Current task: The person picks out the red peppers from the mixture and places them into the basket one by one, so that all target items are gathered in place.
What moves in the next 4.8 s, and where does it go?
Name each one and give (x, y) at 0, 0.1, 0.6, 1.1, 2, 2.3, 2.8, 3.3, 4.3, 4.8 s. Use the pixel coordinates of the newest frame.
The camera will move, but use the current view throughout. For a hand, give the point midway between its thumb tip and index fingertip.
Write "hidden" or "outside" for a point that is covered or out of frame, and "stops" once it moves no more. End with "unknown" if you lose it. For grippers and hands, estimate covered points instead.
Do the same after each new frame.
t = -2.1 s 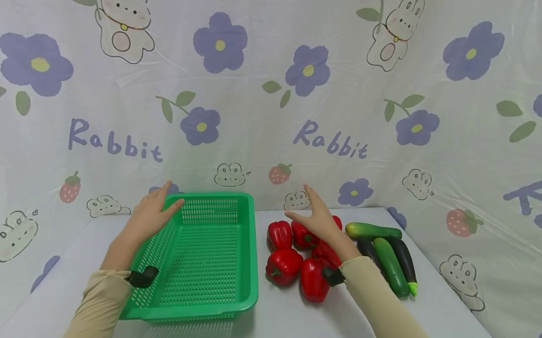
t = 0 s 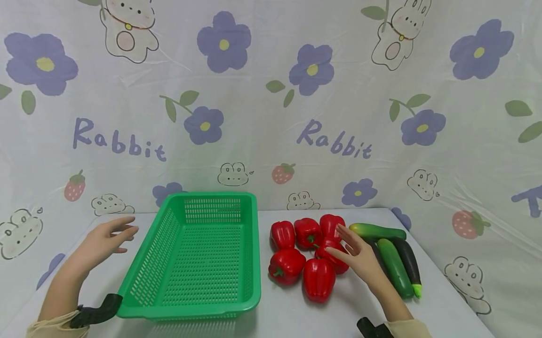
left hand: (154, 218) (151, 220) (145, 230) (150, 237) (156, 241) stops
right hand: (332, 230) (333, 230) (336, 235) (336, 241) (338, 244) (338, 245) (338, 245) (338, 244) (340, 244) (342, 239)

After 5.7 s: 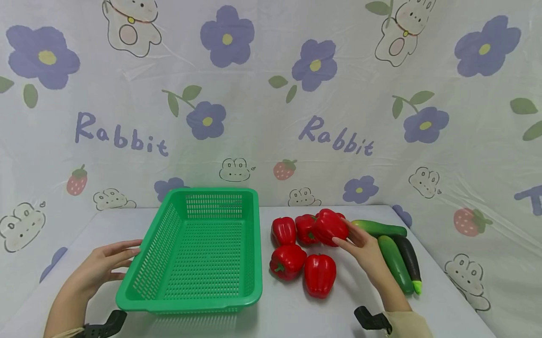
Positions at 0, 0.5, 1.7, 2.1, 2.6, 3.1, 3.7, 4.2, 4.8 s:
red bell pepper: (330, 228) (320, 221) (285, 209) (272, 208) (256, 209) (242, 208) (227, 207) (213, 210) (203, 216)
right hand: (337, 222) (328, 216) (297, 206) (285, 204) (269, 204) (258, 202) (244, 202) (230, 203) (222, 208)

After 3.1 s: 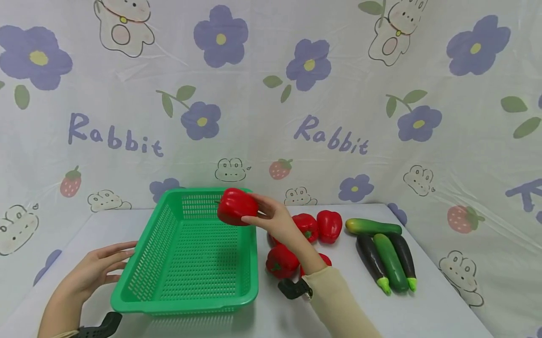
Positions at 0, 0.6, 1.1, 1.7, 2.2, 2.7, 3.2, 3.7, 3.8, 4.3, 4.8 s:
red bell pepper: (237, 207) (222, 207) (208, 210) (199, 216) (189, 229) (183, 243) (180, 257) (183, 268) (183, 270) (184, 277) (186, 283)
right hand: (253, 202) (239, 202) (226, 203) (217, 208) (207, 218) (203, 230) (199, 241) (200, 250) (200, 251) (201, 258) (203, 263)

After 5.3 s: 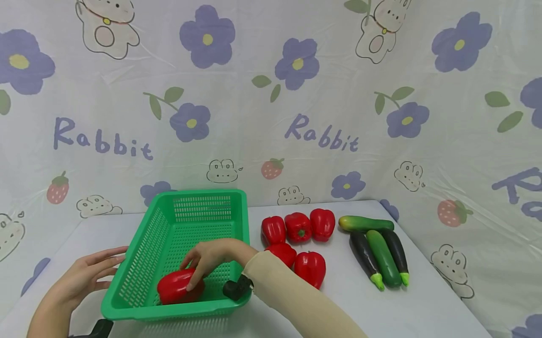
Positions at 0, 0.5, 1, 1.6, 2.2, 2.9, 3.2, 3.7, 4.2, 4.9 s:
right hand: (197, 269) (196, 268) (192, 257) (198, 245) (209, 236) (229, 229) (241, 228) (260, 228) (278, 230) (300, 238)

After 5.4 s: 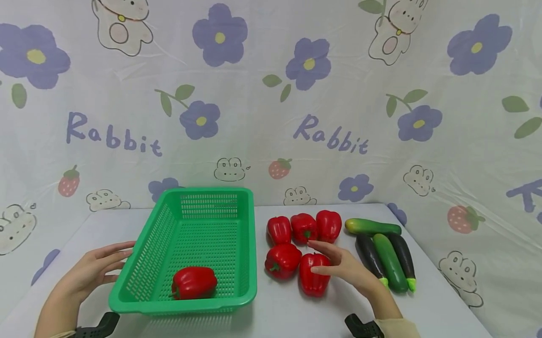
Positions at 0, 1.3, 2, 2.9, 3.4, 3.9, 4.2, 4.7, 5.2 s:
red bell pepper: (315, 274) (316, 273) (317, 262) (307, 236) (298, 227) (286, 221) (280, 219) (270, 215) (255, 213)
right hand: (311, 247) (314, 257) (316, 247) (308, 225) (301, 217) (289, 211) (285, 208) (273, 205) (261, 204)

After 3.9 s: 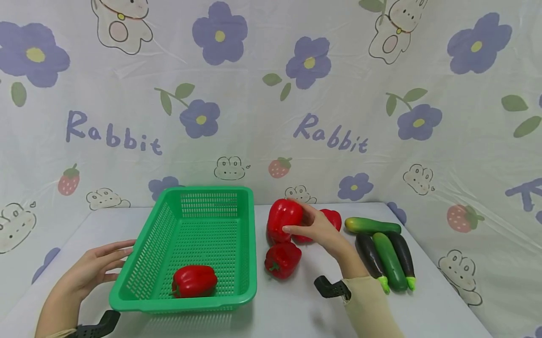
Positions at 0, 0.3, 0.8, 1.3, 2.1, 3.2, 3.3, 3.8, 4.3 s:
red bell pepper: (285, 220) (279, 218) (267, 214) (253, 212) (226, 215) (204, 229) (205, 229) (206, 235) (206, 243)
right hand: (289, 209) (284, 207) (273, 204) (261, 202) (235, 203) (216, 216) (216, 217) (216, 222) (216, 230)

